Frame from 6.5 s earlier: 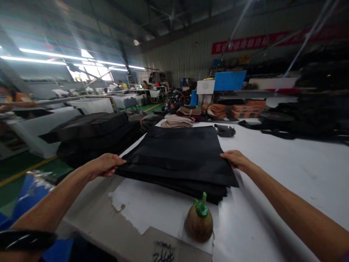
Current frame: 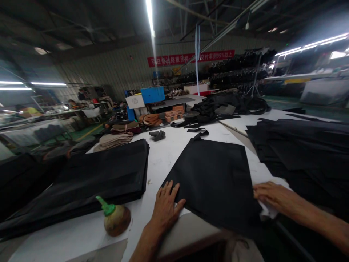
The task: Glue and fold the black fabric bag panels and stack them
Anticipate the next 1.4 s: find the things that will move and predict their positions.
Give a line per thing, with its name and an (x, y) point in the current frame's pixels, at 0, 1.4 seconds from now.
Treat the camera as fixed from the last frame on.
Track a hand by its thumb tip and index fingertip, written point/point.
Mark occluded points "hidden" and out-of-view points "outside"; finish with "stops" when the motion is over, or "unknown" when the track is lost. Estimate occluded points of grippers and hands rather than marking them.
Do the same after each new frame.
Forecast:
black fabric bag panel: (213, 178) (198, 173)
right hand: (260, 195)/(254, 199) (217, 169)/(217, 164)

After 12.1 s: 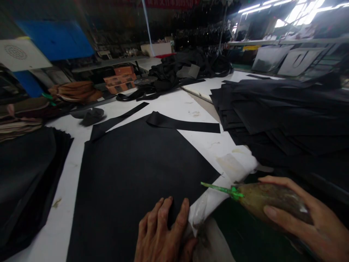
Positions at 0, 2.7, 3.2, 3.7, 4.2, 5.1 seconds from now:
black fabric bag panel: (139, 178) (142, 173) (139, 178) (137, 173) (133, 175) (134, 173)
glue bottle with green nozzle: (267, 202) outside stops
right hand: (262, 201)/(259, 183) (207, 133)/(207, 128) (208, 148)/(206, 146) (211, 168)/(204, 169) (211, 180)/(202, 177) (231, 176)/(217, 173)

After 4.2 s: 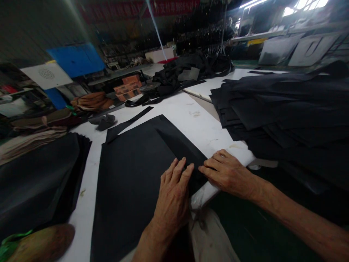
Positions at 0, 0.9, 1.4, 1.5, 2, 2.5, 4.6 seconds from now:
black fabric bag panel: (141, 171) (142, 170) (142, 170) (142, 170) (141, 170) (142, 170) (161, 170)
left hand: (181, 186)/(193, 167) (181, 186)/(194, 174) (181, 187)/(194, 175) (182, 190)/(197, 178) (188, 193)/(202, 183) (189, 193)/(202, 183) unknown
right hand: (206, 171)/(199, 170) (226, 168)/(213, 166) (222, 173)/(208, 175) (222, 172)/(209, 175) (225, 169)/(212, 170) (223, 172)/(208, 174) (96, 162)/(104, 160)

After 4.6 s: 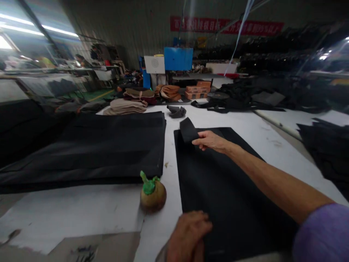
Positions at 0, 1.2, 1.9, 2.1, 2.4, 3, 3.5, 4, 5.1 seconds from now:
black fabric bag panel: (224, 178) (256, 182) (258, 178) (259, 177) (258, 177) (257, 177) (258, 176) (256, 175) (253, 174)
right hand: (192, 144)/(196, 145) (217, 172)/(219, 172) (246, 210)/(232, 207) (244, 212)/(230, 208) (247, 218)/(230, 209) (240, 221)/(232, 211) (241, 219)/(232, 210) (242, 229)/(232, 212) (240, 234)/(232, 212)

